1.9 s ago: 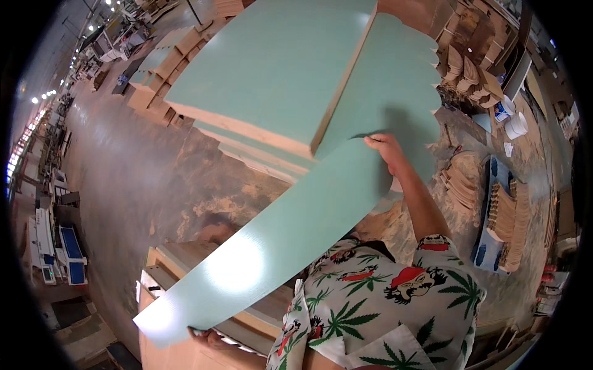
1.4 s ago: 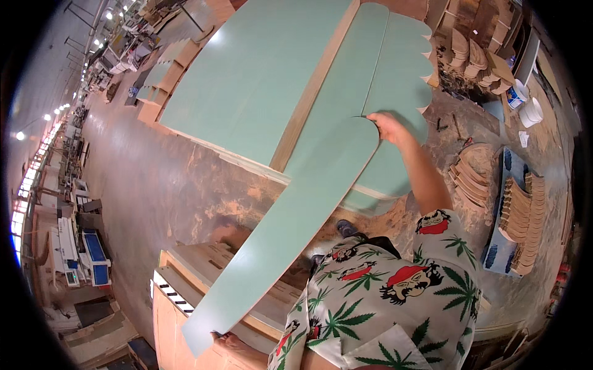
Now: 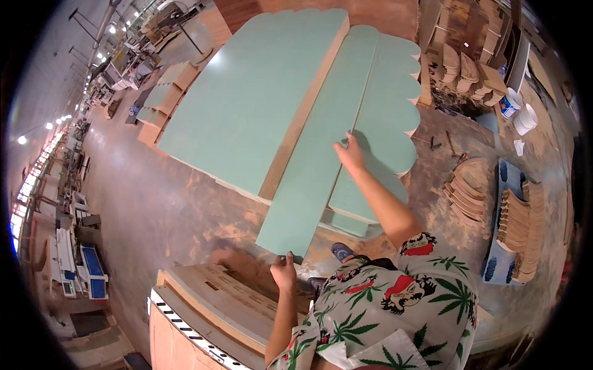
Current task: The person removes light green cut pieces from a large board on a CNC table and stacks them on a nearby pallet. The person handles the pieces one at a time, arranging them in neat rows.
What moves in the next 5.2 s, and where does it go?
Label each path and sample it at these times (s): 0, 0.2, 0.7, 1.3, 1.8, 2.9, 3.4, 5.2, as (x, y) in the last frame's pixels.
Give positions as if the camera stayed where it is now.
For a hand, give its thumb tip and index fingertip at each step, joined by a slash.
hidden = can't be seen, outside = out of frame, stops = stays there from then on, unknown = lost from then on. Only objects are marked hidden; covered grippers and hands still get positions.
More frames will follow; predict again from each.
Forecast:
long green board with rounded end: (320, 145) (324, 143) (323, 134) (338, 124) (335, 118) hidden hidden hidden
left hand: (291, 254)/(283, 251) (289, 254)/(286, 252) (298, 241)/(299, 235) (319, 204)/(316, 203) (320, 201)/(320, 204) (185, 228)/(183, 222) (155, 233)/(156, 237) unknown
right hand: (339, 144)/(349, 133) (345, 146)/(352, 136) (339, 146)/(346, 136) (342, 152)/(359, 134) (344, 145)/(350, 140) (206, 211)/(214, 208) (123, 193)/(127, 202) (127, 327)/(129, 328)

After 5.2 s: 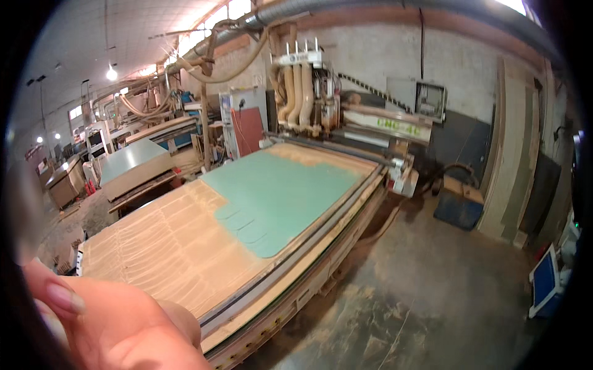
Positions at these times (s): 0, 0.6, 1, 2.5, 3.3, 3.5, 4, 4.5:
small green arch-shaped piece: (267, 246) (267, 246) (267, 246) (278, 253) (238, 250) (235, 255) (228, 252) (252, 251)
small green arch-shaped piece: (250, 232) (250, 232) (250, 232) (264, 242) (280, 240) (283, 239) (311, 224) (341, 224)
right hand: (415, 356)/(414, 353) (419, 291)/(418, 290) (364, 225)/(362, 223) (268, 228)/(262, 221) (281, 233)/(284, 230) (284, 232)/(288, 230) (316, 215)/(315, 216) (345, 213)/(344, 215)

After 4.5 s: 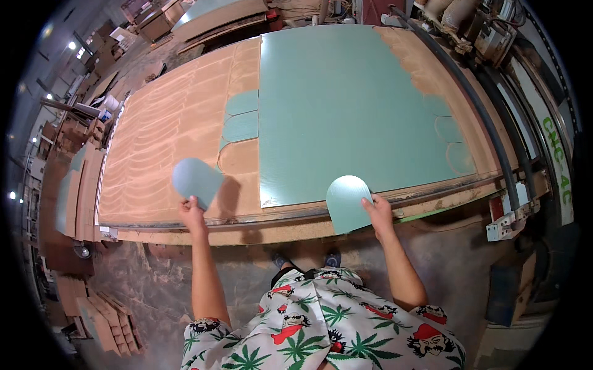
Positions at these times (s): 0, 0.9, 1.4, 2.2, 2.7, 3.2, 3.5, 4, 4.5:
small green arch-shaped piece: (197, 182) (319, 185) (317, 185) (317, 185) (317, 185) (317, 185) (317, 185) hidden hidden
small green arch-shaped piece: (241, 127) (241, 127) (241, 127) (241, 127) (240, 124) (240, 163) (237, 173) (300, 181) (321, 180)
small green arch-shaped piece: (243, 103) (243, 103) (243, 103) (243, 103) (231, 102) (288, 121) (334, 172) (332, 174) hidden
left hand: (191, 197)/(190, 199) (315, 190)/(303, 194) (264, 147)/(247, 152) (264, 139)/(246, 142) (240, 132)/(243, 134) (229, 173)/(231, 176) (227, 183)/(230, 182) (279, 187)/(282, 190) (304, 185)/(297, 177)
right hand: (361, 199)/(360, 197) (330, 170)/(333, 165) (262, 116)/(265, 109) (255, 92)/(256, 85) (247, 96)/(247, 90) (308, 117)/(309, 112) (350, 167)/(350, 164) (340, 179)/(341, 172) (339, 167)/(338, 157)

